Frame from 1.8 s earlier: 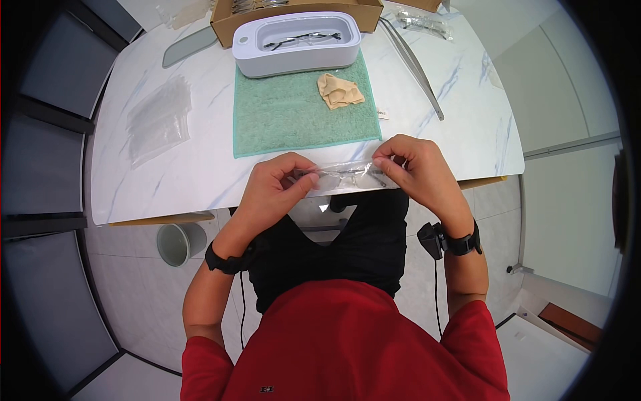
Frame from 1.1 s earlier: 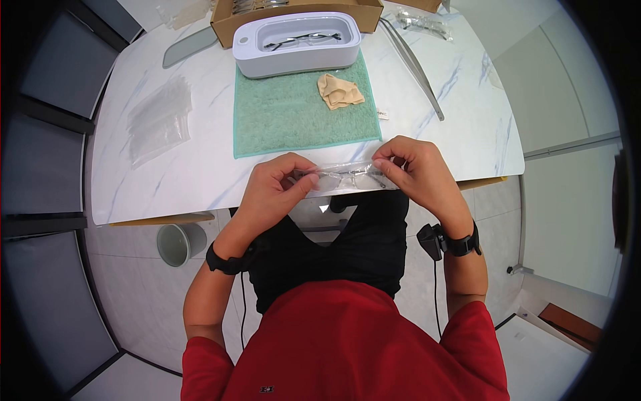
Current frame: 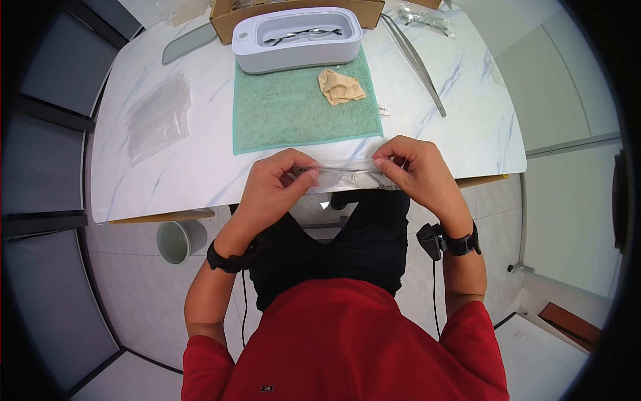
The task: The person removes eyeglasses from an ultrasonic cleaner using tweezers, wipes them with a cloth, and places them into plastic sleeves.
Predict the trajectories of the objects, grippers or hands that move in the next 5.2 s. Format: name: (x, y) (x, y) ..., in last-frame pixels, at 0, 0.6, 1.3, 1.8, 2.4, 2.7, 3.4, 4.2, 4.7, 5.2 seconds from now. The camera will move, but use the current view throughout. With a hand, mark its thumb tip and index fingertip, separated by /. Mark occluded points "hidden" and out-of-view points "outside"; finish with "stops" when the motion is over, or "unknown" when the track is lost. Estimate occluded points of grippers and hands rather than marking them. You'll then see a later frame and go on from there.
eyeglasses in clear plastic sleeve: (347, 175) (344, 168) (341, 162) (341, 167) (337, 162) (337, 166) (326, 169) (440, 20) (434, 13) (427, 11)
left hand: (312, 175)/(315, 169) (310, 169)/(312, 164) (308, 162)/(311, 157) (306, 162)/(311, 157) (303, 162)/(309, 156) (302, 164)/(308, 157) (302, 171)/(308, 163) (301, 174)/(307, 168) (299, 169)/(303, 164) (299, 168)/(303, 163)
right hand: (381, 164)/(382, 160) (377, 153)/(379, 152) (373, 147)/(376, 146) (374, 150)/(374, 151) (376, 148)/(374, 139) (383, 152)/(381, 145) (358, 160)/(358, 153) (463, 29)/(462, 28) (455, 19)/(455, 20) (441, 26)/(439, 27)

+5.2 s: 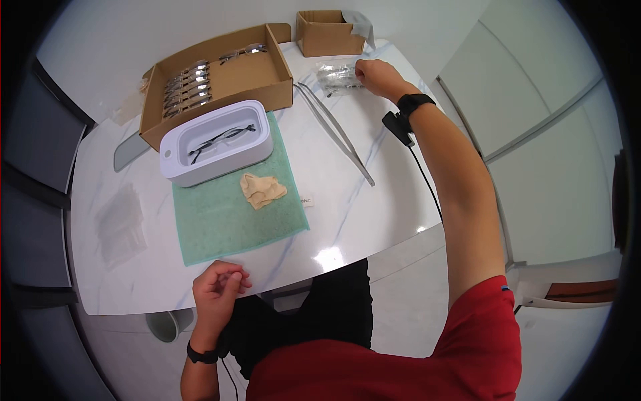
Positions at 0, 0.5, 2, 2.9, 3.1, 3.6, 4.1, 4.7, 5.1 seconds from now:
long metal tweezers: (335, 131) (335, 131) (335, 131) (335, 131) (335, 131) (335, 131) (332, 121) (339, 105) (329, 124)
right hand: (362, 76)/(361, 76) (361, 75)/(359, 75) (394, 150)/(389, 165) (341, 186)/(347, 173) (342, 181)/(346, 159) (354, 160)/(359, 141) (357, 154)/(361, 143) (372, 161)/(375, 149) (376, 170)/(376, 153)

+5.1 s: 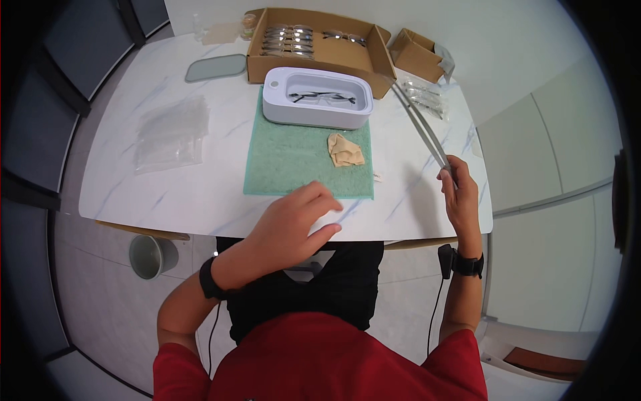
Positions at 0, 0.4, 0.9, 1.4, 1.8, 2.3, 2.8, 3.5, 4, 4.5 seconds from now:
long metal tweezers: (422, 125) (418, 131) (398, 116) (374, 111) (376, 108) (384, 106) (377, 108) (374, 109) (382, 107) (389, 104)
beige wiping cloth: (345, 150) (355, 151) (321, 167) (296, 169) stops
dark half-rim eyeglasses: (322, 98) (322, 98) (322, 98) (321, 98) (323, 92) (328, 85) (325, 92) (323, 88) (330, 71) (334, 64)
left hand: (330, 224)/(335, 209) (338, 169)/(360, 144) (311, 188)/(309, 184) (279, 198)/(281, 190) (279, 220)/(285, 194) stops
right hand: (444, 171)/(446, 159) (438, 175)/(442, 158) (440, 155)/(440, 137) (423, 141)/(423, 125) (426, 141)/(424, 126) (431, 141)/(429, 126) (423, 140)/(424, 124) (421, 146)/(418, 130) (419, 149)/(419, 135) (421, 153)/(422, 138)

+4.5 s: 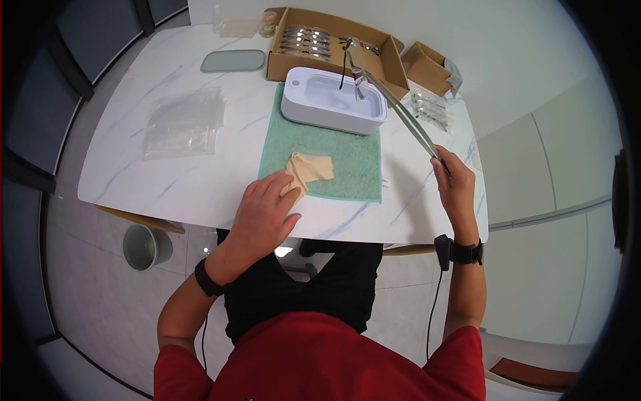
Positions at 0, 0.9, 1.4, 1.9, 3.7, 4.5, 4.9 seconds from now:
long metal tweezers: (406, 113) (384, 169) (382, 164) (375, 166) (391, 49) (428, 105) (401, 108)
dark half-rim eyeglasses: (354, 70) (338, 139) (328, 140) stops
thin metal eyeglasses with black tips: (362, 45) (362, 45) (362, 45) (362, 45) (358, 40) (359, 70) (344, 92)
right hand: (432, 161)/(434, 147) (431, 207)/(431, 188) (429, 199)/(430, 178) (424, 203)/(426, 185) (418, 61)/(418, 60) (477, 142)/(474, 122) (446, 138)/(447, 121)

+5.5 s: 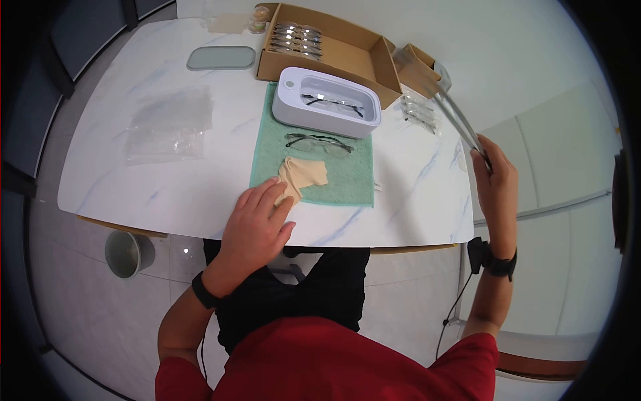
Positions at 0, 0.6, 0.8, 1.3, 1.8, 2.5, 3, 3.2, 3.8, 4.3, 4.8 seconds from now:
long metal tweezers: (456, 118) (409, 135) (401, 134) stops
beige wiping cloth: (301, 175) (301, 175) (301, 175) (301, 175) (293, 181) (329, 157) (342, 162) (338, 163) (337, 175) (374, 180) (341, 174)
left hand: (289, 226)/(289, 202) (287, 224)/(293, 202) (288, 224)/(295, 202) (289, 223)/(295, 202) (295, 223)/(296, 196) (348, 174)/(341, 146) (340, 162)/(345, 138) (338, 158)/(338, 150) (333, 159)/(331, 163) (330, 149)/(330, 150) (332, 171)/(329, 166)
right hand: (473, 154)/(476, 139) (417, 168)/(421, 163) (407, 166)/(413, 161) (393, 152)/(402, 139) (313, 174)/(311, 161) (354, 162)/(353, 159) (366, 152)/(364, 152) (367, 162)/(368, 155) (358, 160)/(348, 161) (398, 176)/(388, 171) (364, 167)/(367, 161)

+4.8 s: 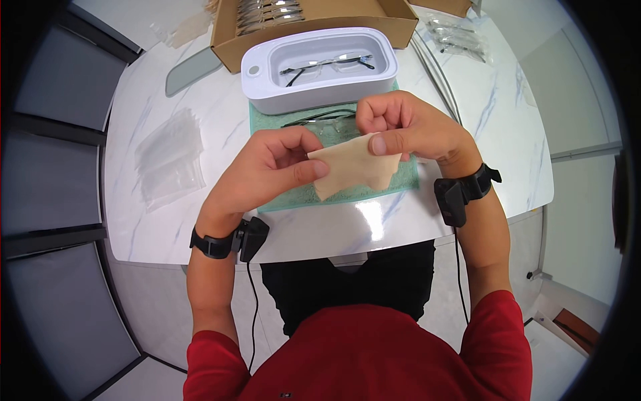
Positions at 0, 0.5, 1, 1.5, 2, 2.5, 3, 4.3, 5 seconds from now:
beige wiping cloth: (353, 165) (367, 162) (402, 157) (401, 167) (393, 169) (389, 169) (390, 169) (380, 128) (357, 111)
dark half-rim eyeglasses: (322, 122) (322, 122) (322, 122) (322, 122) (322, 122) (322, 122) (322, 122) (341, 107) (329, 92)
left hand: (325, 176)/(325, 167) (326, 177)/(323, 168) (297, 139)/(297, 138) (274, 119)/(266, 95) (271, 118)/(253, 75) (275, 120)/(255, 75) (305, 148)/(298, 125) (315, 145)/(325, 107) (319, 136)/(320, 94)
right hand: (372, 157)/(380, 143) (392, 150)/(395, 125) (433, 146)/(413, 130) (417, 168)/(405, 147) (405, 163)/(394, 148) (400, 163)/(389, 148) (396, 160)/(390, 150) (415, 133)/(384, 97) (368, 106)/(368, 88)

